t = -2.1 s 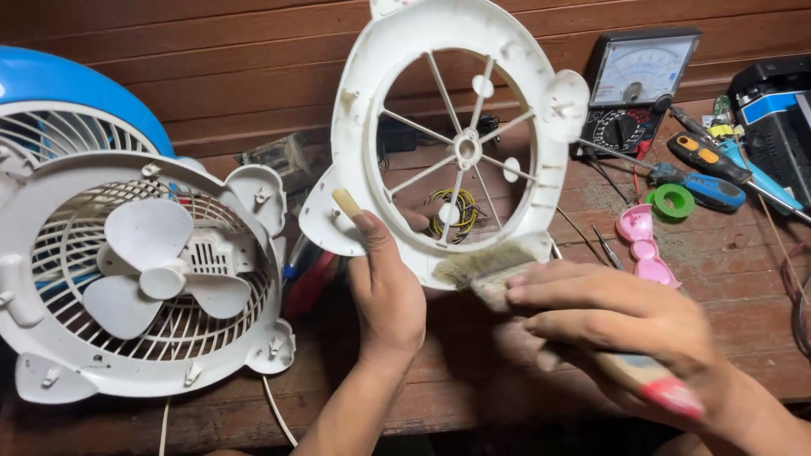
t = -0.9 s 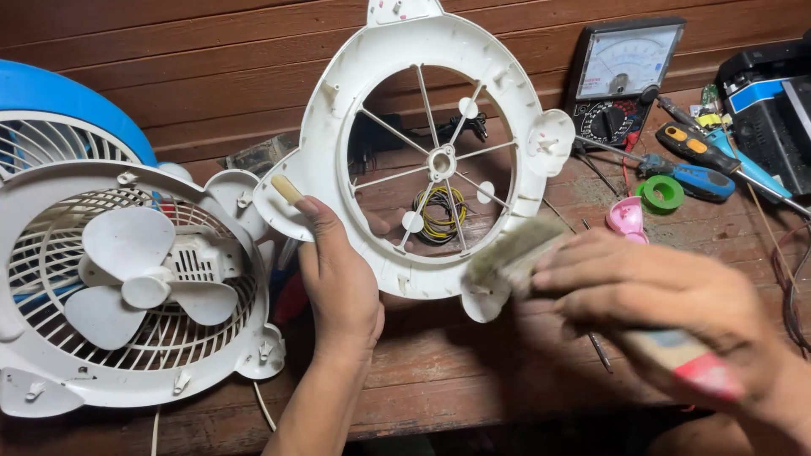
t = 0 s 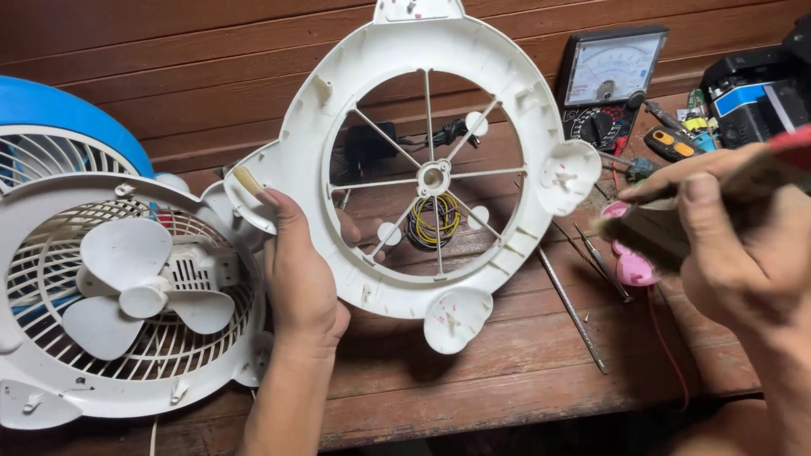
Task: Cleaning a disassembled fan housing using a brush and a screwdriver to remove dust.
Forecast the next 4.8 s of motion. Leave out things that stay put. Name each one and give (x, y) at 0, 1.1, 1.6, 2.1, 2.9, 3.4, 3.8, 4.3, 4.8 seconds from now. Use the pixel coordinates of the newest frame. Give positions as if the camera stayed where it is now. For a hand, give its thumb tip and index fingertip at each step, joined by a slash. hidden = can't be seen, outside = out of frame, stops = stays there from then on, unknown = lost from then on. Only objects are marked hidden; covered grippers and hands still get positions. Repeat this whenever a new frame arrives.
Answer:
white cat-shaped fan cover: (432, 175) (450, 97) (456, 108) (507, 138) (450, 113) (441, 113) (440, 116) (465, 122) (459, 126)
wooden paintbrush with red tip: (710, 203) (642, 214) (694, 235) (558, 295) (657, 268) (572, 290) (586, 307) (598, 284) (605, 294)
left hand: (264, 190)/(345, 223) (369, 223)/(368, 182) (369, 225)/(387, 202) (406, 234)/(413, 228) (372, 223)/(374, 274) (377, 231)/(379, 282) (375, 225)/(384, 271) (375, 217)/(392, 247) (357, 231)/(382, 253)
right hand: (688, 177)/(682, 192) (593, 193)/(620, 213) (710, 214)/(644, 211) (558, 328)/(537, 300) (610, 288)/(611, 266) (525, 306)/(533, 289) (558, 327)/(547, 293) (590, 295)/(573, 284) (571, 312)/(565, 283)

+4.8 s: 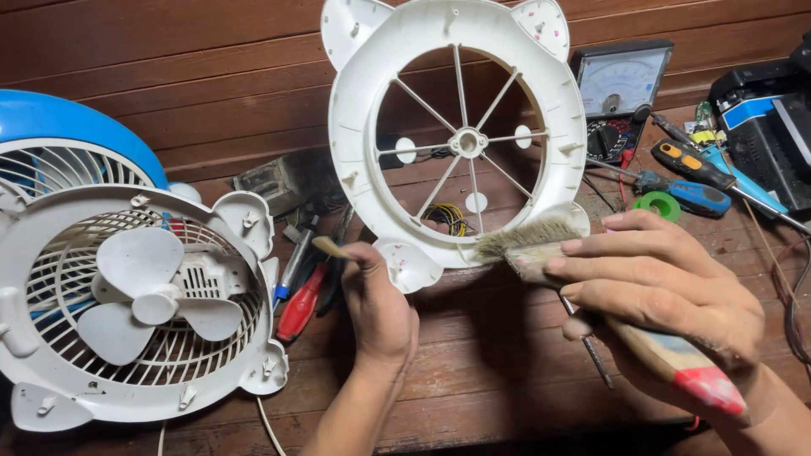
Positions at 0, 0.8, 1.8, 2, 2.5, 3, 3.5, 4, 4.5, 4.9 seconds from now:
white cat-shaped fan cover: (465, 141) (506, 148) (467, 154) (449, 145) (449, 166) (473, 209) (501, 147) (446, 136) (459, 140) (468, 139)
wooden paintbrush with red tip: (606, 310) (551, 352) (602, 287) (682, 239) (756, 191) (637, 268) (589, 286) (640, 299) (672, 242) (655, 280)
left hand: (364, 242)/(388, 264) (408, 284)/(421, 304) (360, 220)/(377, 223) (336, 208)/(365, 213) (320, 203)/(357, 205) (302, 195)/(334, 171) (446, 320)/(435, 201) (331, 219)/(377, 181) (359, 229)/(396, 196) (366, 238)/(417, 215)
right hand: (573, 327)/(567, 298) (545, 397)/(525, 363) (584, 297)/(573, 290) (645, 256)/(631, 255) outside/(784, 179) (606, 207)/(585, 214) (586, 222)/(565, 235) (654, 232)/(617, 283) (664, 254)/(683, 231) (610, 273)/(624, 264)

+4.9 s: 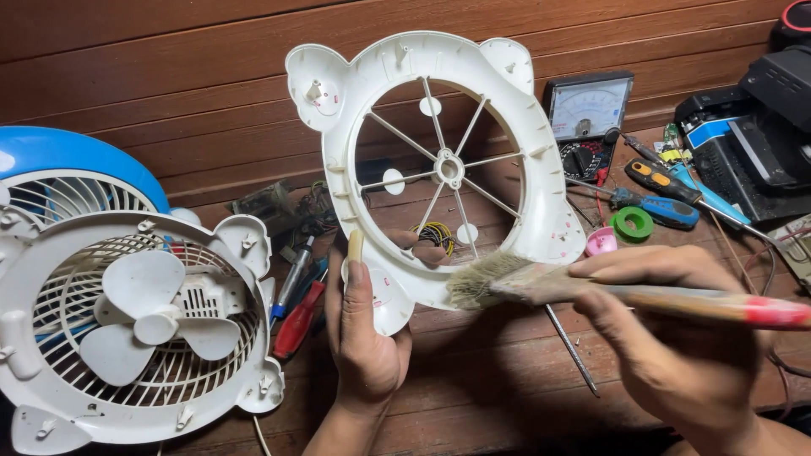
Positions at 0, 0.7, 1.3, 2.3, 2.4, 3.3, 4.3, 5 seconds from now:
white cat-shaped fan cover: (446, 170) (445, 198) (434, 193) (464, 198) (456, 199) (443, 203) (442, 218) (442, 210)
wooden paintbrush with red tip: (621, 294) (649, 242) (738, 198) (580, 304) (566, 308) (656, 271) (637, 241) (718, 209)
left hand: (354, 262)/(402, 239) (321, 269)/(386, 255) (286, 241)/(342, 207) (332, 267)/(325, 226) (395, 258)/(395, 221) (372, 249)/(392, 224) (370, 256)/(396, 237) (369, 261)/(381, 220)
right hand: (581, 288)/(593, 279) (593, 253)/(610, 240) outside/(762, 184) (580, 240)/(565, 244) (574, 240)/(551, 214) (708, 286)/(708, 256) (598, 247)/(609, 245) (704, 212)/(704, 203)

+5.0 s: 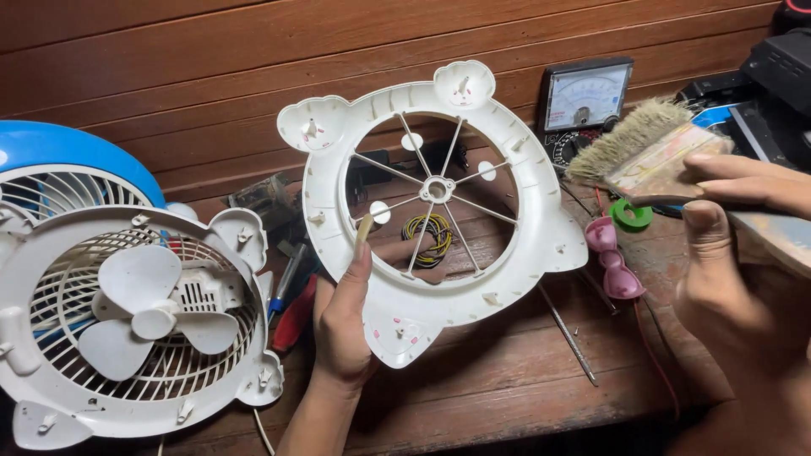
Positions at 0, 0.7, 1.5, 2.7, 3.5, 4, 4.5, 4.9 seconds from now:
white cat-shaped fan cover: (436, 196) (445, 193) (443, 182) (460, 202) (455, 192) (504, 179) (486, 245) (518, 274)
wooden paintbrush with red tip: (716, 190) (620, 206) (636, 211) (591, 244) (606, 255) (699, 208) (630, 221) (577, 230)
left hand: (362, 249)/(375, 207) (379, 260)/(390, 222) (405, 268)/(414, 233) (439, 299)/(422, 253) (404, 270)/(431, 249) (416, 298)/(400, 256) (441, 284)/(450, 299) (479, 311)/(488, 320)
right hand: (702, 193)/(702, 185) (594, 219)/(591, 203) (622, 214)/(613, 195) (581, 258)/(566, 236) (610, 263)/(599, 253) (715, 207)/(719, 188) unknown

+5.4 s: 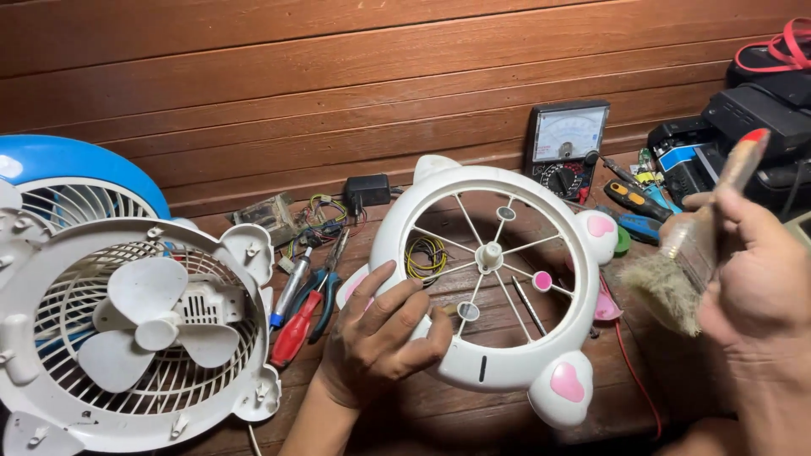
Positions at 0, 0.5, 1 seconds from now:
wooden paintbrush with red tip: (703, 234) (616, 232) (636, 258)
right hand: (727, 193)/(697, 208) (647, 223)/(631, 202) (629, 240)/(610, 247)

